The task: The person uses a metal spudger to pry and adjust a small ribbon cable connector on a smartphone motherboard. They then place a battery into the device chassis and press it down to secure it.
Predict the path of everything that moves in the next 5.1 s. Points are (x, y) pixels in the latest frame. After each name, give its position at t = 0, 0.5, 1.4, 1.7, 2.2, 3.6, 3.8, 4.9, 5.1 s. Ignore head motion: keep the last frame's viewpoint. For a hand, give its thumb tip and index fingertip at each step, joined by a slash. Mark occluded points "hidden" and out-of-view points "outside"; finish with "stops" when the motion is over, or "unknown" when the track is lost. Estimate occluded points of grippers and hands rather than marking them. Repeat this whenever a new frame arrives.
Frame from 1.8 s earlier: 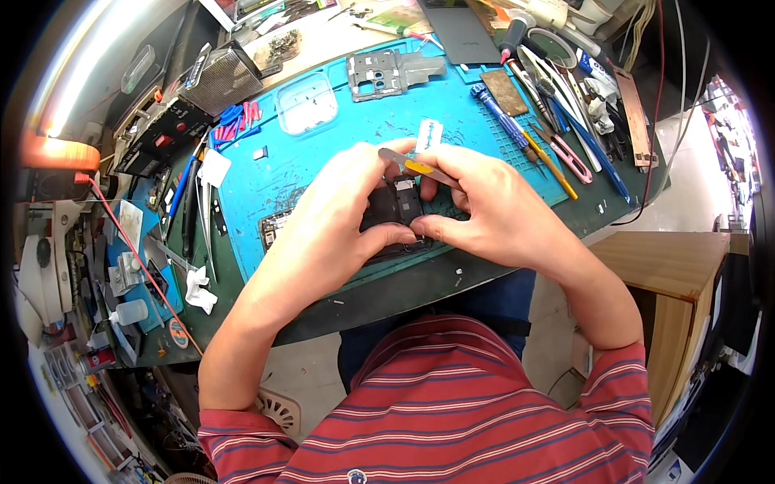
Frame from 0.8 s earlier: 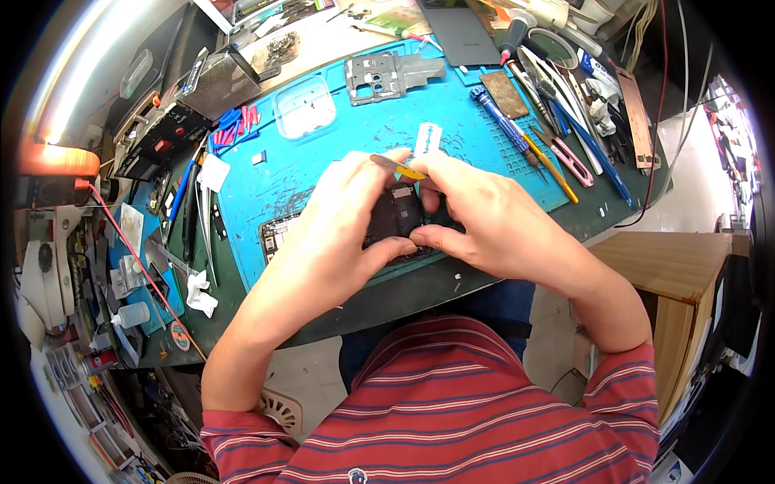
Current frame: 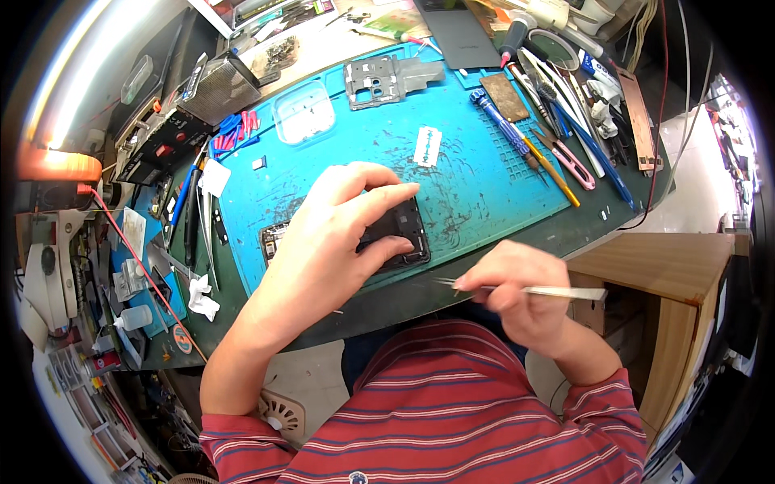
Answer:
metal tweezers with yellow tape: (523, 289) (488, 273) (468, 205) (465, 202) (524, 243) (457, 240) (457, 245) (434, 233) (425, 227)
left hand: (396, 248)/(412, 189) (398, 249)/(414, 189) (391, 244)/(410, 187) (391, 246)/(412, 186) (401, 248)/(416, 192) (412, 267)/(402, 196) (409, 266)/(394, 195) (402, 262)/(396, 198) (403, 263)/(395, 200)
right hand: (475, 287)/(457, 276) (437, 287)/(433, 260) (434, 215)/(421, 241) (433, 203)/(424, 242) (479, 239)/(464, 220) (421, 238)/(424, 195) (422, 242)/(425, 196) (426, 252)/(410, 197) (424, 250)/(415, 201)

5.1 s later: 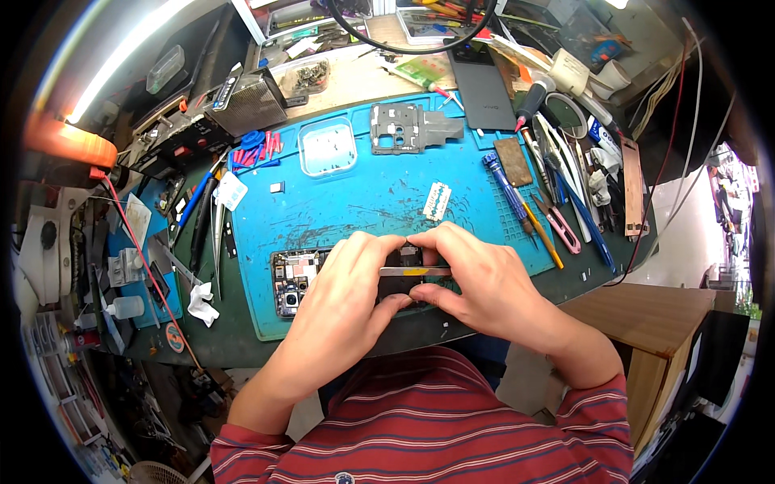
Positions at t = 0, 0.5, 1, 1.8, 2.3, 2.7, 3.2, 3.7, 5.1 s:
metal tweezers with yellow tape: (424, 271) (419, 246) (425, 245) (395, 236) (398, 240) (438, 259) (429, 319) (429, 321) (470, 202)
black speaker module with film flap: (406, 261) (399, 264) (398, 268) (393, 268) (392, 269) (396, 265) (394, 269) (395, 267) (427, 267)
left hand: (399, 300)/(401, 245) (393, 292)/(387, 229) (410, 331)/(415, 295) (396, 330)/(404, 297) (396, 328)/(405, 296) (401, 327)/(405, 296) (407, 330)/(409, 298) (406, 332)/(409, 294) (409, 324)/(413, 290)
right hand: (419, 291)/(418, 247) (412, 281)/(409, 234) (414, 265)/(411, 236) (405, 268)/(408, 241) (408, 268)/(404, 241) (430, 260)/(422, 224) (434, 292)/(411, 258) (445, 291)/(409, 255) (426, 234)/(430, 227)

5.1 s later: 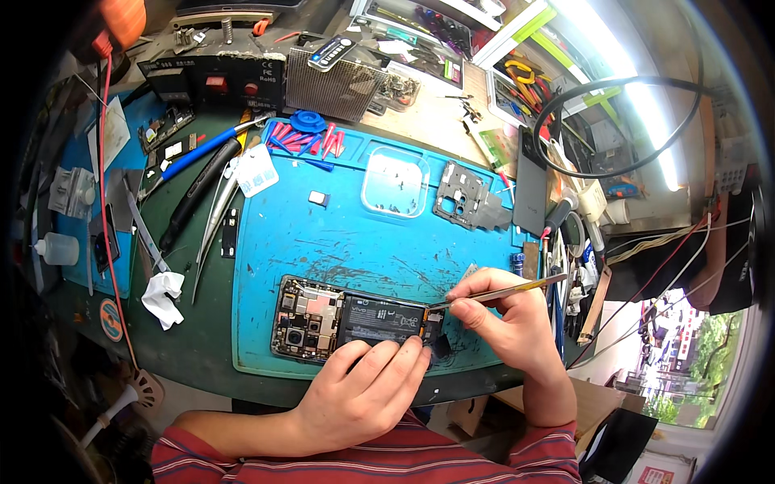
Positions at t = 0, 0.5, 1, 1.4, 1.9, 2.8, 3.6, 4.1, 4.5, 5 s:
left hand: (401, 382)/(416, 352) (386, 378)/(388, 310) (383, 373)/(412, 310) (383, 373)/(412, 309) (384, 378)/(408, 316) (385, 377)/(386, 310) unknown

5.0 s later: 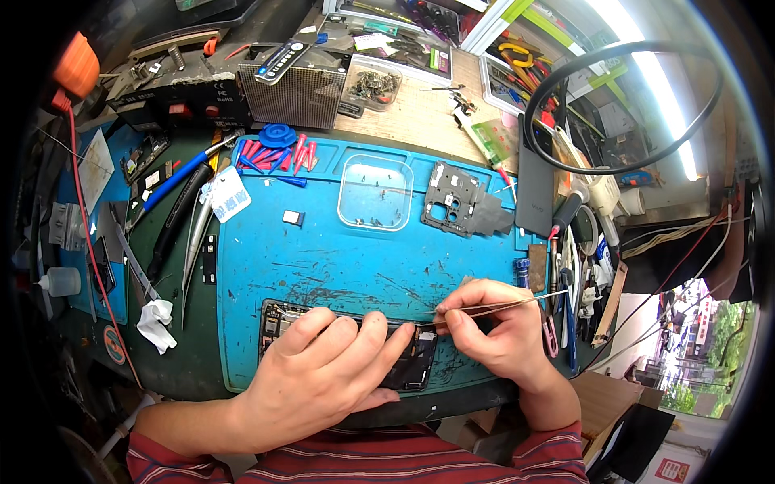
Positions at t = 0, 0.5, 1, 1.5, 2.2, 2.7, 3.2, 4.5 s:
metal tweezers with yellow tape: (496, 307) (497, 306) (497, 304) (495, 303) (518, 325) (452, 372) (477, 377) (458, 355)
left hand: (379, 391)/(403, 332) (378, 394)/(406, 332) (377, 394)/(406, 332) (376, 392)/(402, 334) (371, 392)/(405, 330) (362, 355)/(402, 323) (392, 368)/(411, 327) (395, 372)/(414, 330)
right hand: (444, 316)/(438, 310) (445, 315)/(439, 309) (444, 315)/(438, 309) (442, 316)/(436, 309) (459, 313)/(457, 297) (420, 373)/(422, 363) (445, 373)/(446, 348) (440, 369)/(430, 352)

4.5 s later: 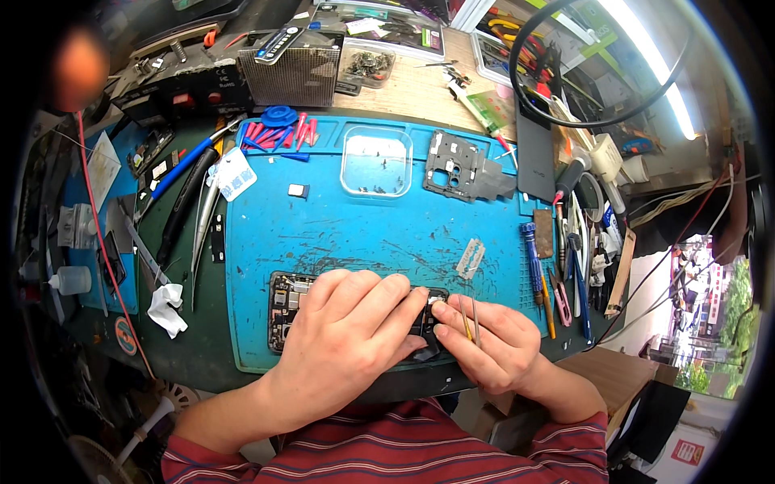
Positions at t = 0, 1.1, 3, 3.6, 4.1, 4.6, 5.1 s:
metal tweezers with yellow tape: (470, 324) (490, 322) (494, 348) (488, 358) (503, 337) (475, 355) (464, 348)
black speaker module with film flap: (430, 330) (446, 333) (441, 317) (442, 317) (445, 333) stops
left hand: (408, 345)/(424, 298) (421, 376)/(429, 327) (425, 372)/(428, 335) (425, 371)/(427, 336) (423, 371)/(432, 328) (422, 369)/(430, 328) (414, 370)/(426, 328)
right hand: (453, 339)/(441, 322) (460, 334)/(461, 305) (457, 351)/(461, 329) (455, 358)/(458, 337) (476, 347)/(478, 321) (468, 336)/(441, 300) (455, 332)/(435, 294)

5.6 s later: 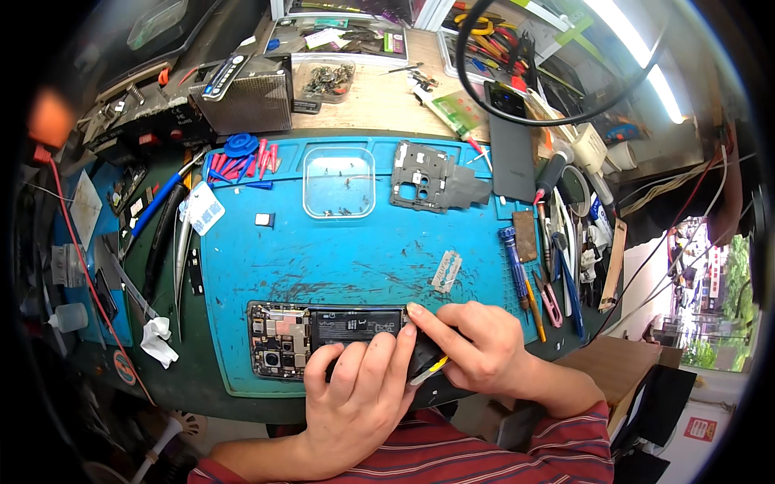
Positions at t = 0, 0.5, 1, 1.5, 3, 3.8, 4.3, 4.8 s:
metal tweezers with yellow tape: (441, 362) (463, 318) (481, 277) stops
silver precision screwdriver: hidden hidden hidden (519, 270) (513, 230) (417, 175) (510, 313) (460, 349)
black speaker module with film flap: (421, 342) (407, 341) stops
left hand: (403, 383)/(405, 336) (383, 388)/(398, 329) (369, 387)/(414, 338) (361, 378)/(407, 340) (381, 382)/(418, 339) (381, 387)/(415, 343) (378, 375)/(411, 341) (375, 374)/(407, 340)
right hand: (441, 343)/(414, 307) (465, 318)/(458, 284) (541, 274)/(546, 261) (531, 277)/(534, 271) (528, 225)/(552, 186) (423, 167)/(439, 114) (512, 305)/(557, 253) (461, 344)/(496, 303)

